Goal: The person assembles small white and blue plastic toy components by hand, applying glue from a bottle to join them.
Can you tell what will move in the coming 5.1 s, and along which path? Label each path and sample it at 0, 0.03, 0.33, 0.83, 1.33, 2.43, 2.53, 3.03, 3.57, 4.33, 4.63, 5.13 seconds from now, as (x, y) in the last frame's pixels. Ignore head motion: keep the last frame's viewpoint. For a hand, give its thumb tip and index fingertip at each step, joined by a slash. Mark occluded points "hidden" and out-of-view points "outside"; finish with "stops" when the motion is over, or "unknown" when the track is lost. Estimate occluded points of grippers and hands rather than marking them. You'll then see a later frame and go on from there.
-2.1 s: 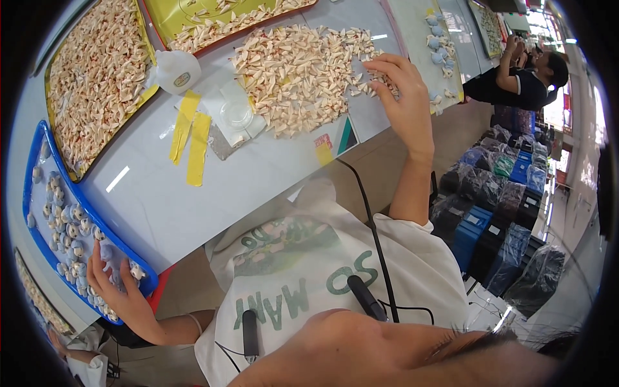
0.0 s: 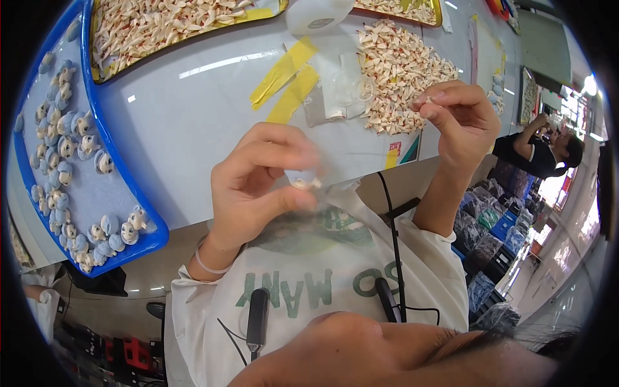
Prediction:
blue and cream doll head: (302, 177) (302, 177) (303, 174) (302, 186) (310, 174) (309, 171) (305, 173) (297, 160) (296, 161) (295, 166) (290, 158) (293, 160)
small cream pointed toy ear: (427, 100) (426, 100) (420, 92) (365, 88) (361, 91) (321, 177) (314, 175) (292, 171) (291, 172) (289, 175) (273, 167) hidden
small cream pointed toy ear: hidden hidden hidden hidden hidden hidden hidden hidden (384, 77) (430, 90) (458, 126) (442, 103)
left hand: (309, 212)/(308, 161) (310, 211)/(310, 160) (312, 203)/(319, 170) (309, 230)/(313, 179) (306, 194)/(317, 154) (325, 188)/(314, 154) (323, 186)/(314, 153) (316, 177)/(302, 149) (315, 181)/(300, 151) (312, 183)/(303, 155) (309, 178)/(290, 143) (302, 186)/(291, 144)
right hand: (424, 106)/(435, 96) (423, 105)/(434, 97) (428, 96)/(433, 88) (385, 90)/(386, 81) (388, 92)/(378, 80) (360, 156)/(371, 150) (404, 122)/(415, 112) (395, 85)/(397, 77) (397, 78)/(399, 71) (440, 84)/(440, 83) (473, 128)/(469, 113) (445, 105)/(448, 94)

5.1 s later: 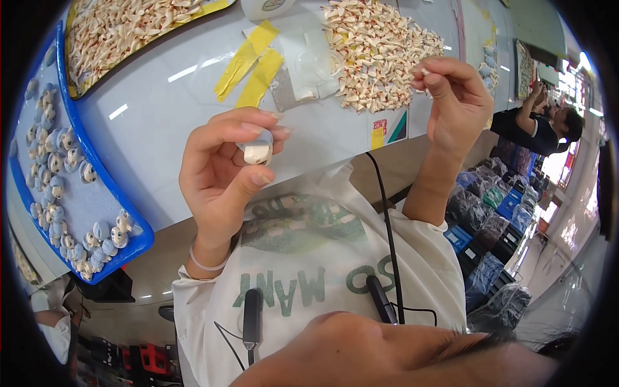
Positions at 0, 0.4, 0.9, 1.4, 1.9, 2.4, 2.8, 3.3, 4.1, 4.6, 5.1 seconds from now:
blue and cream doll head: (256, 147) (267, 155) (268, 155) (274, 164) (268, 166) (276, 169) (307, 174) (491, 96) hidden hidden hidden
blue and cream doll head: hidden hidden hidden hidden hidden hidden hidden hidden hidden (86, 215) (136, 233)
small cream pointed toy ear: (425, 72) (333, 64) (329, 65) (291, 162) (288, 163) (293, 169) hidden hidden hidden hidden hidden
small cream pointed toy ear: hidden hidden hidden hidden hidden hidden hidden hidden hidden (439, 69) (455, 82)
left hand: (270, 174)/(253, 131) (279, 184)/(266, 138) (276, 184)/(265, 129) (284, 190)/(268, 142) (282, 199)/(264, 140) (290, 196)/(274, 141) (310, 193)/(295, 168) (85, 223)/(71, 206) (116, 243)/(92, 219) (104, 213)/(81, 211) (163, 244)/(144, 225)
right hand: (428, 73)/(430, 61) (354, 57)/(347, 45) (350, 67)/(348, 54) (294, 164)/(308, 154) (298, 165)/(310, 145) (307, 154)/(304, 152) (313, 196)/(308, 131) (485, 95)/(489, 87) (450, 81)/(450, 77) (443, 74)/(445, 71) (464, 81)/(466, 76)

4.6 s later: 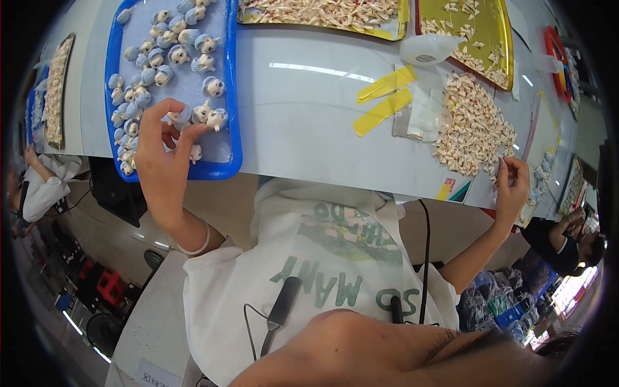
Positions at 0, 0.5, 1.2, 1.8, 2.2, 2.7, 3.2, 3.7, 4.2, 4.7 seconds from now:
blue and cream doll head: (180, 116) (250, 153) (379, 154) (387, 161) (389, 158) (390, 162) (383, 173) (383, 177) (380, 153) (377, 148)
small cream pointed toy ear: (504, 159) (513, 173) (489, 157) (467, 125) (436, 122) (449, 139) (394, 174) (391, 177) (373, 159) (365, 150)
left hand: (198, 127)/(179, 110) (268, 176)/(264, 152) (375, 167)/(386, 139) (384, 181)/(395, 145) (390, 175)/(393, 143) (390, 188)/(400, 149) (386, 183)/(391, 154) (383, 179)/(395, 158) (384, 168)/(391, 140) (385, 165)/(385, 133)
right hand: (505, 163)/(508, 162) (519, 174)/(522, 171) (493, 158)/(502, 152) (473, 127)/(478, 119) (449, 128)/(454, 118) (447, 143)/(458, 130) (396, 178)/(407, 169) (401, 178)/(411, 175) (471, 127)/(473, 115) (492, 129)/(493, 123)

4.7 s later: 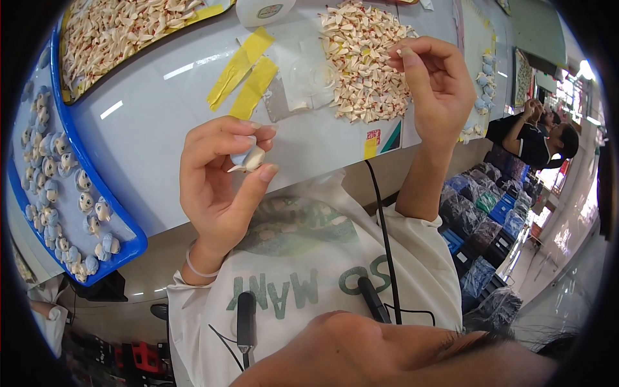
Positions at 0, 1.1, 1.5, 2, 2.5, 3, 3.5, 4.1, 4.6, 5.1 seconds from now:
blue and cream doll head: (249, 157) (256, 163) (253, 172) (251, 178) (266, 186) (265, 187) (289, 184) (487, 104) hidden hidden
small cream pointed toy ear: (399, 52) (314, 79) (320, 78) (269, 178) (280, 175) (278, 189) hidden hidden hidden hidden
left hand: (271, 168)/(246, 139) (269, 187)/(256, 143) (263, 201)/(247, 148) (265, 207)/(248, 153) (280, 206)/(260, 175) (274, 207)/(259, 161) (299, 204)/(287, 184) (70, 248)/(56, 236) (94, 215)/(73, 192) (75, 234)/(70, 218)
right hand: (405, 56)/(404, 49) (338, 73)/(329, 61) (343, 79)/(340, 69) (285, 174)/(284, 167) (285, 181)/(294, 177) (283, 175)/(288, 177) (300, 205)/(298, 144) (480, 101)/(486, 91) (436, 83)/(439, 74) (457, 79)/(458, 71)

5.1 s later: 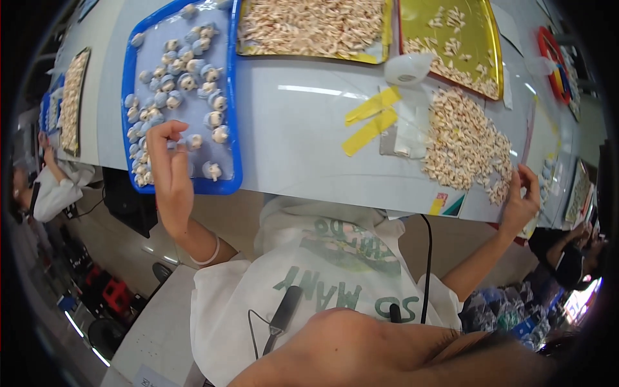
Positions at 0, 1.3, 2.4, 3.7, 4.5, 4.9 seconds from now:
blue and cream doll head: (176, 144) (377, 173) (371, 195) (363, 176) hidden hidden
small cream pointed toy ear: hidden (432, 139) (380, 197) (355, 180) hidden hidden
left hand: (180, 140)/(183, 127) (369, 185)/(383, 156) (374, 207)/(376, 176) (365, 188)/(371, 163) unknown
right hand: (518, 175)/(521, 168) (445, 144)/(442, 134) (382, 194)/(391, 188) (464, 141)/(466, 135) (482, 140)/(481, 128) (461, 138)/(461, 130)

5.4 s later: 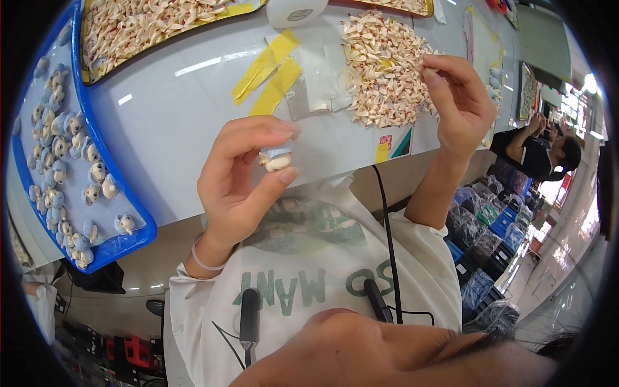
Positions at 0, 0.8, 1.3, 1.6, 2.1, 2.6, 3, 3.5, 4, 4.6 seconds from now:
blue and cream doll head: (276, 157) (276, 159) (279, 161) (277, 160) (284, 175) (291, 181) (302, 181) (478, 113) hidden hidden
small cream pointed toy ear: (424, 64) (346, 80) (349, 85) (341, 139) (300, 169) (310, 178) (316, 180) hidden hidden hidden
left hand: (288, 171)/(278, 138) (282, 191)/(277, 141) (289, 194)/(282, 139) (287, 195)/(276, 134) (295, 196)/(278, 156) (300, 219)/(286, 159) (311, 214)/(299, 159) (147, 237)/(112, 212) (98, 191)/(91, 160) (112, 191)/(104, 177)
right hand: (430, 76)/(431, 62) (372, 74)/(367, 65) (369, 82)/(368, 73) (344, 141)/(353, 121) (301, 171)/(312, 165) (317, 186)/(328, 158) (327, 167)/(331, 168) (470, 121)/(475, 104) (452, 99)/(456, 87) (464, 93)/(468, 91)

